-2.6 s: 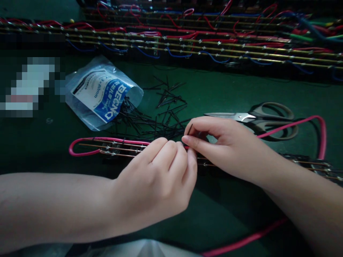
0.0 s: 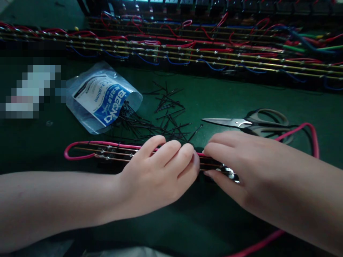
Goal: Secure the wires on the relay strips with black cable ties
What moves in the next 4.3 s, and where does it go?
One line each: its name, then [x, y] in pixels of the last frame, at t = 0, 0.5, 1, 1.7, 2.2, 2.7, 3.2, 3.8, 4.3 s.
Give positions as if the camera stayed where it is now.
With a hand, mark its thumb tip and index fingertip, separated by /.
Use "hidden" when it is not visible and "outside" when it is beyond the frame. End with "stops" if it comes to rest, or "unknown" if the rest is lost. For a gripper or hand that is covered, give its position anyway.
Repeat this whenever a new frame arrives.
relay strip with brass rails and pink wire: [200, 163] [186, 164] [175, 164] [172, 162] stops
black cable tie: hidden hidden hidden hidden hidden hidden [182, 121] [174, 122] [193, 106]
left hand: [188, 167]/[196, 152] [186, 166]/[185, 150] [175, 166]/[171, 156] [168, 166]/[160, 155] [171, 143]/[165, 138] [171, 144]/[169, 134] [170, 144]/[171, 134] [171, 148]/[170, 134] [170, 149]/[173, 133]
right hand: [203, 162]/[207, 169] [197, 160]/[200, 168] [187, 170]/[182, 158] [181, 164]/[193, 160] [180, 169]/[193, 160] [180, 168]/[191, 159] [180, 171]/[192, 160] stops

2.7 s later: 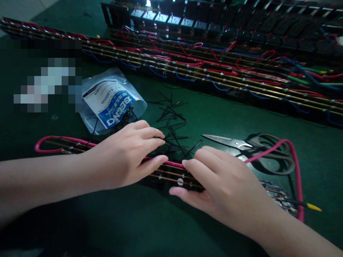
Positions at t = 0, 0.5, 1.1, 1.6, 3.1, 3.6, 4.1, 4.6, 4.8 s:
black cable tie: hidden hidden hidden [168, 140] [191, 164] [186, 182] [180, 179] [180, 177] [188, 187]
black cable tie: hidden [181, 134] [174, 134] [194, 120] stops
left hand: [166, 155]/[166, 144] [165, 156]/[168, 145] [167, 160]/[168, 145] [166, 161]/[171, 144] [160, 187]/[190, 167] [166, 205]/[190, 207] [165, 211]/[186, 216] [163, 214]/[189, 222] [170, 215]/[198, 218]
right hand: [172, 182]/[185, 174] [173, 185]/[186, 176] [173, 184]/[184, 174] [174, 185]/[185, 173] [192, 159]/[179, 145] [184, 166]/[173, 163] [184, 164]/[170, 152] [185, 167]/[168, 160] [185, 170]/[169, 161]

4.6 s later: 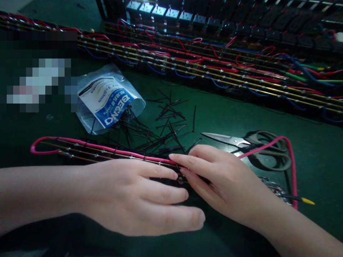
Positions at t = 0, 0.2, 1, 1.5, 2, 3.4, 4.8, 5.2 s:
black cable tie: [181, 176] [189, 186] [205, 157] [195, 151] [186, 153] [181, 181] [184, 176] [184, 176]
left hand: [165, 213]/[190, 220] [172, 214]/[200, 216] [156, 222]/[201, 162] [168, 182]/[194, 142] [170, 176]/[187, 151] [166, 161]/[171, 159] [168, 173]/[171, 159] [165, 173]/[174, 160]
right hand: [185, 166]/[169, 159] [186, 169]/[169, 160] [190, 160]/[186, 155] [192, 165]/[185, 169] [192, 167]/[194, 184] [182, 182]/[175, 175] [193, 183]/[195, 190] [194, 179]/[194, 186]

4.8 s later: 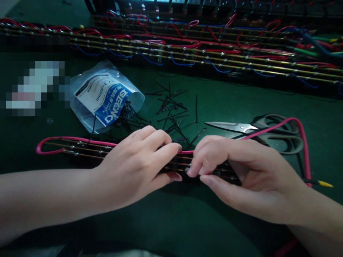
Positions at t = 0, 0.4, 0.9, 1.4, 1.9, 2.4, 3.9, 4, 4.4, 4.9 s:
black cable tie: [192, 167] [192, 167] [183, 163] [185, 156] [183, 153] [181, 153] [179, 150] [178, 150] [179, 155] [180, 157]
left hand: [174, 166]/[176, 152] [171, 167]/[179, 152] [175, 170]/[182, 156] [174, 166]/[186, 144] [170, 152]/[184, 141] [169, 152]/[179, 154] [166, 145]/[178, 146] [164, 145]/[178, 143] [167, 150]/[176, 153] [172, 154]/[179, 161]
right hand: [202, 173]/[205, 180] [202, 170]/[203, 177] [189, 168]/[186, 180] [190, 166]/[186, 181] [191, 162]/[182, 170] [191, 162]/[182, 169] [191, 157]/[183, 159] [191, 157]/[182, 160] [194, 157]/[182, 162] [191, 159]/[182, 165]

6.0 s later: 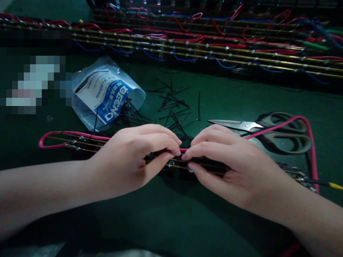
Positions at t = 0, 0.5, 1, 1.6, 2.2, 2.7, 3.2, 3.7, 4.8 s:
left hand: [169, 149]/[177, 155] [172, 149]/[180, 154] [172, 149]/[180, 154] [172, 150]/[180, 154] [172, 151]/[181, 152] [177, 156]/[181, 151] [176, 154]/[181, 152] [175, 155]/[182, 153] [169, 149]/[181, 154]

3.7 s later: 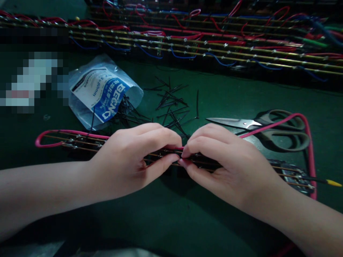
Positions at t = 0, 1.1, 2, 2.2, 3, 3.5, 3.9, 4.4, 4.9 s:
black cable tie: [180, 153] [179, 152] [179, 149] [180, 148] [185, 139] [183, 140] [183, 141] [176, 138] [182, 142]
left hand: [172, 153]/[179, 151] [167, 147]/[179, 152] [165, 145]/[178, 149] [165, 145]/[179, 149] [179, 141]/[182, 145] [177, 138]/[181, 141] [180, 137]/[182, 142] [176, 133]/[177, 138] [178, 141]/[183, 145]
right hand: [188, 154]/[186, 161] [187, 155]/[179, 162] [190, 151]/[179, 161] [191, 150]/[179, 162] [202, 144]/[189, 142] [181, 168]/[183, 151] [184, 165]/[184, 153] stops

